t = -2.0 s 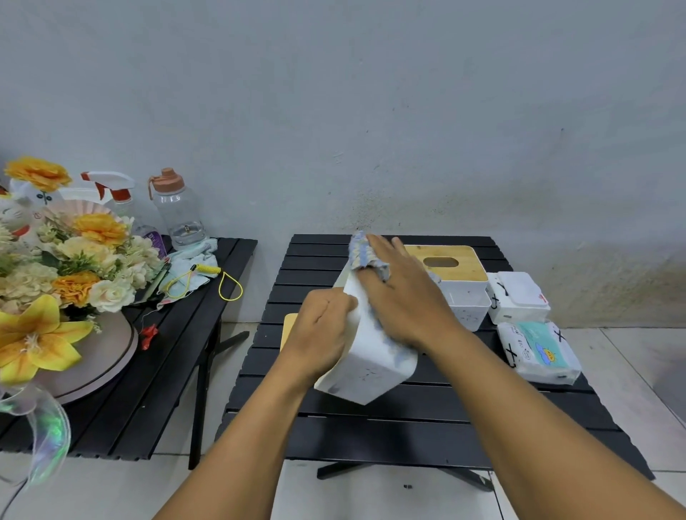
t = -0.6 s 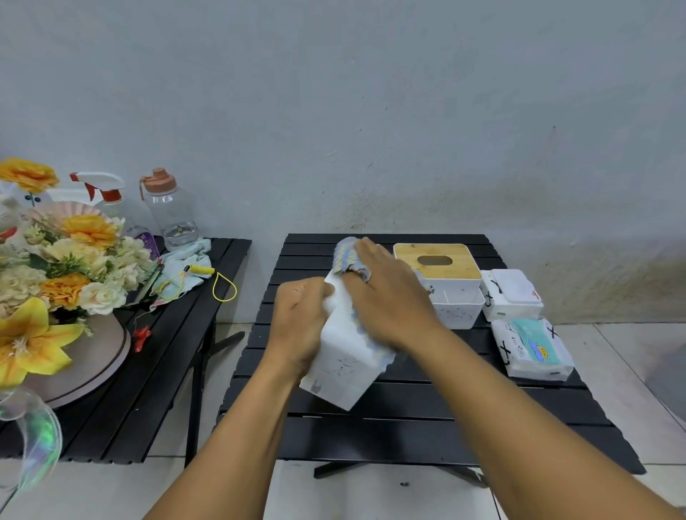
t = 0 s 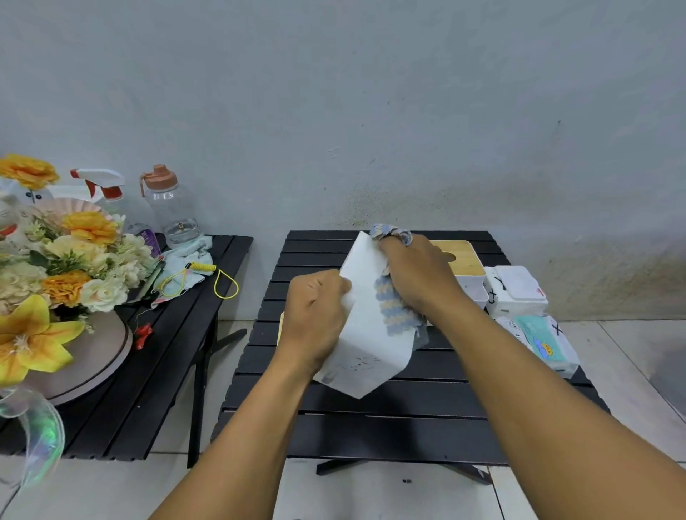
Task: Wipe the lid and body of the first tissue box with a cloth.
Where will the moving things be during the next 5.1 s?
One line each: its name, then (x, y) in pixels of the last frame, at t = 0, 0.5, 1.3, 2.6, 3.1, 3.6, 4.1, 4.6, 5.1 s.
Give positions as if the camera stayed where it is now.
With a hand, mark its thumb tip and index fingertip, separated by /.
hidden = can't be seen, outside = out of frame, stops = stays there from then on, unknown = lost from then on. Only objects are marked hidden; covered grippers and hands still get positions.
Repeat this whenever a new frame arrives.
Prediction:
white plastic tissue box body: (364, 322) (366, 305) (372, 280) (374, 280) (376, 285) (380, 301) (395, 314) (395, 318) (360, 326)
blue-gray striped cloth: (396, 295) (368, 289) (354, 276) (365, 271) (362, 270) (369, 278) (425, 289) (417, 297) (395, 298)
left hand: (346, 279)/(319, 299) (360, 316)/(376, 309) (351, 307)/(378, 300) (359, 307)/(367, 326) (362, 309)/(373, 308) (359, 322)/(356, 338) (368, 341)/(386, 351) (405, 321)/(409, 323) (388, 314)/(393, 332)
right hand: (385, 232)/(389, 266) (362, 258)/(352, 271) (330, 289)/(354, 241) (338, 276)/(369, 242) (324, 278)/(353, 240) (345, 269)/(362, 239) (425, 227)/(414, 258) (425, 231)/(410, 257) (391, 249)/(378, 278)

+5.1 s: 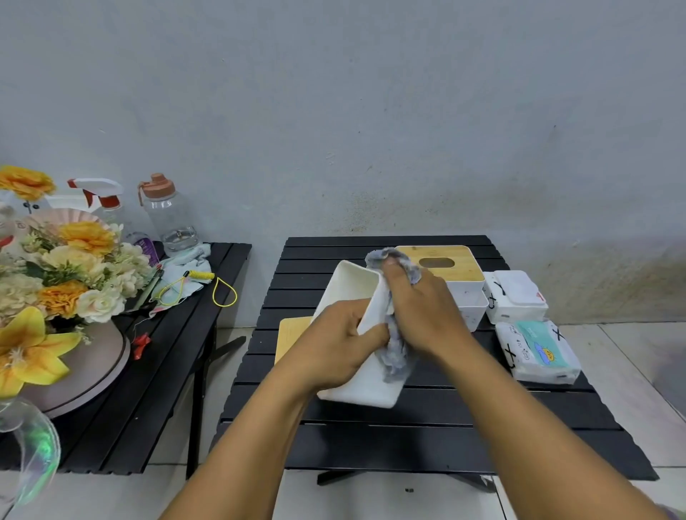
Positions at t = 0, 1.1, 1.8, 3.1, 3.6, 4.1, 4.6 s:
white plastic tissue box body: (359, 335) (379, 292) (380, 302) (375, 299) (377, 302) (363, 307) (353, 323)
blue-gray striped cloth: (393, 306) (352, 292) (392, 302) (346, 321) (337, 312) (401, 301) (378, 318)
left hand: (387, 323)/(393, 340) (344, 336)/(354, 356) (353, 329)/(350, 340) (297, 240)/(294, 292) (298, 234)/(294, 290) (309, 238)/(294, 293) (347, 255)/(310, 300)
right hand: (389, 257)/(376, 286) (336, 330)/(347, 264) (391, 269)/(398, 227) (334, 341)/(351, 280) (320, 327)/(345, 268) (420, 237)/(399, 265) (401, 264)/(386, 285)

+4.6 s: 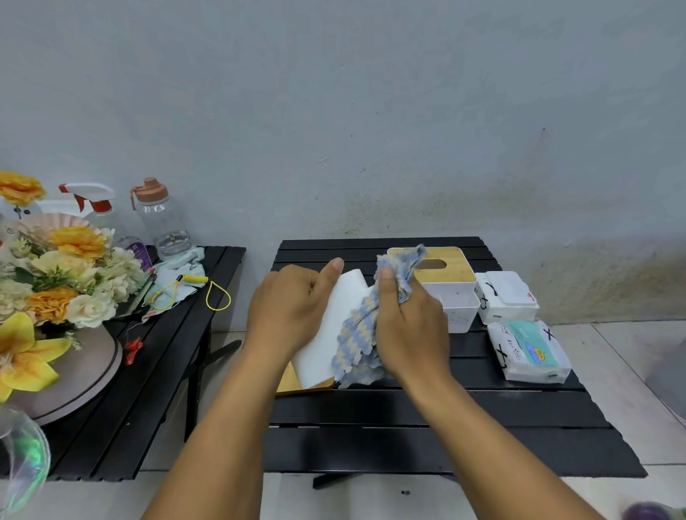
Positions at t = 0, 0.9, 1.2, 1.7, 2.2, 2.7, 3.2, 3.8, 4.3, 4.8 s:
white plastic tissue box body: (343, 325) (354, 317) (349, 312) (351, 309) (354, 323) (356, 325) (359, 324) (345, 311) (355, 310) (351, 329)
blue-gray striped cloth: (368, 319) (357, 300) (384, 318) (374, 310) (404, 288) (382, 275) (402, 250) (402, 295) (423, 307) (426, 326)
left hand: (337, 257)/(300, 303) (312, 249)/(290, 307) (309, 250)/(282, 304) (339, 264)/(310, 308) (329, 283)/(299, 320) (323, 284)/(301, 319) (313, 288)/(300, 314) (303, 291)/(286, 304) (325, 276)/(298, 314) (384, 306)/(353, 335)
right hand: (390, 266)/(376, 287) (344, 314)/(362, 260) (404, 262)/(377, 283) (383, 250)/(365, 254) (418, 251)/(420, 272) (401, 243)/(389, 267) (410, 227)/(403, 237) (412, 283)/(405, 273) (452, 272)/(434, 280) (383, 294)/(417, 279)

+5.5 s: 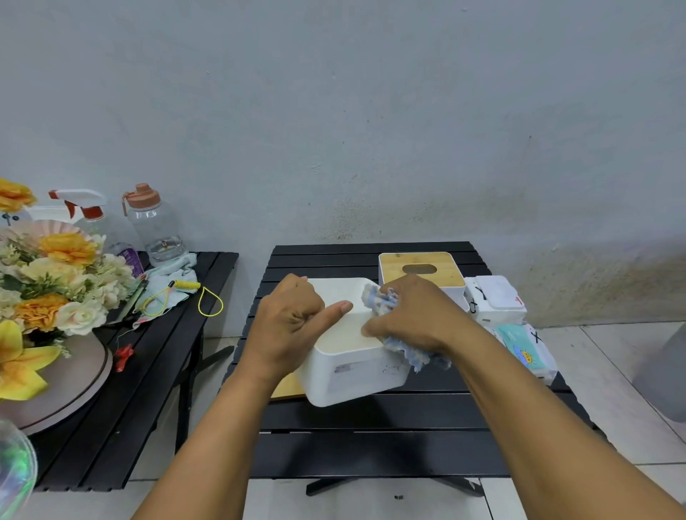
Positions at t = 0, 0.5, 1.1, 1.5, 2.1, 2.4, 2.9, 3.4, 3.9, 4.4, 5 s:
white plastic tissue box body: (348, 336) (345, 327) (338, 305) (365, 310) (384, 318) (378, 312) (377, 312) (371, 311) (380, 315) (377, 308) (384, 316)
blue-gray striped cloth: (394, 327) (382, 321) (375, 304) (380, 238) (343, 327) (345, 327) (330, 324) (345, 322) (346, 329) (336, 296) (340, 315)
left hand: (344, 303)/(312, 327) (332, 300)/(310, 320) (305, 292)/(311, 295) (328, 303)/(315, 285) (343, 311)/(328, 281) (337, 303)/(327, 282) (330, 304)/(325, 282) (331, 308)/(315, 272) (338, 301)/(322, 279) (331, 297)/(344, 288) (338, 304)/(342, 284)
right hand: (367, 326)/(392, 320) (351, 320)/(367, 311) (350, 302)/(379, 311) (365, 206)/(374, 224) (332, 327)/(335, 339) (329, 313)/(327, 324) (329, 335)/(327, 340) (367, 331)/(363, 334) (328, 319)/(328, 327) (332, 292)/(321, 290) (335, 313)/(325, 321)

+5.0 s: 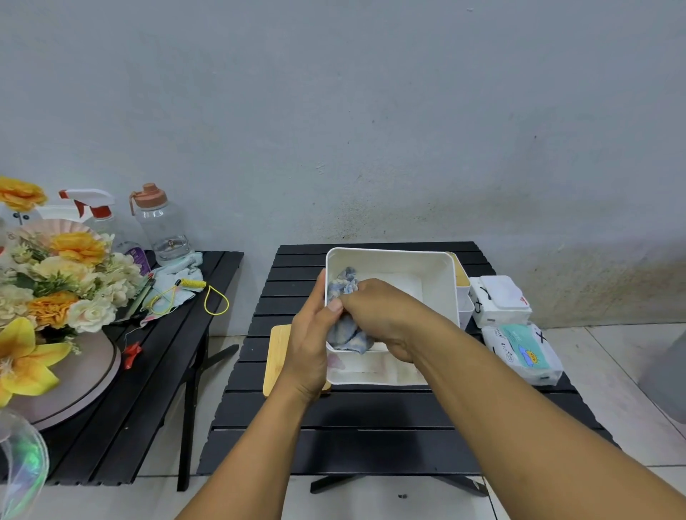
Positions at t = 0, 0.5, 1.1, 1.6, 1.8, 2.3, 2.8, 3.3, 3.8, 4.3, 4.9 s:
white plastic tissue box body: (389, 315) (400, 316) (393, 315) (388, 315) (386, 313) (381, 315) (374, 311) (376, 316) (374, 311) (361, 305) (380, 317)
blue-gray striped cloth: (346, 314) (371, 292) (371, 296) (346, 313) (347, 289) (364, 309) (343, 327) (368, 296) (351, 319) (341, 319) (368, 292)
left hand: (344, 303)/(348, 283) (356, 304)/(346, 280) (356, 306)/(339, 276) (346, 310)/(344, 285) (347, 305)/(339, 277) (345, 311)/(325, 268) (338, 306)/(320, 269) (347, 310)/(318, 268) (337, 305)/(315, 264) (325, 302)/(308, 267) (346, 311)/(327, 272)
right hand: (341, 312)/(332, 320) (380, 279)/(369, 281) (363, 282)/(377, 275) (353, 310)/(337, 310) (370, 298)/(355, 294) (376, 328)/(374, 317) (352, 325)/(359, 336) (387, 317)/(380, 301) (359, 323)/(365, 331) (342, 311)/(345, 307) (385, 308)/(377, 283)

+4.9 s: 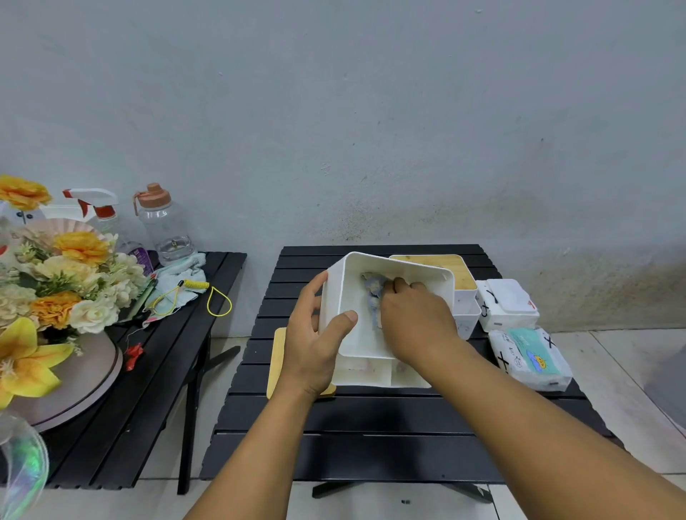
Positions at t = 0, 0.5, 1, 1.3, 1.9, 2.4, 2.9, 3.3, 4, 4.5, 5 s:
white plastic tissue box body: (388, 321) (384, 318) (381, 315) (371, 314) (365, 311) (372, 318) (369, 321) (355, 319) (358, 325) (363, 327) (373, 350)
blue-gray striped cloth: (375, 295) (352, 328) (360, 312) (377, 305) (364, 297) (361, 307) (416, 251) (437, 308) (434, 352) (433, 350) (445, 366)
left hand: (354, 315)/(334, 274) (347, 312)/(328, 274) (344, 302)/(327, 283) (332, 301)/(321, 282) (325, 297)/(331, 289) (329, 300)/(333, 296) (323, 290)/(318, 289) (311, 299)/(317, 297) (313, 297)/(321, 304) (289, 297)/(304, 308) (319, 378)/(309, 368)
right hand: (392, 311)/(384, 286) (350, 333)/(351, 338) (351, 298)/(347, 302) (366, 275)/(364, 287) (376, 298)/(358, 281) (372, 290)/(359, 302) (439, 257)/(428, 250) (447, 262)/(452, 292) (412, 315)/(421, 334) (418, 313)/(425, 335) (428, 327)/(438, 346)

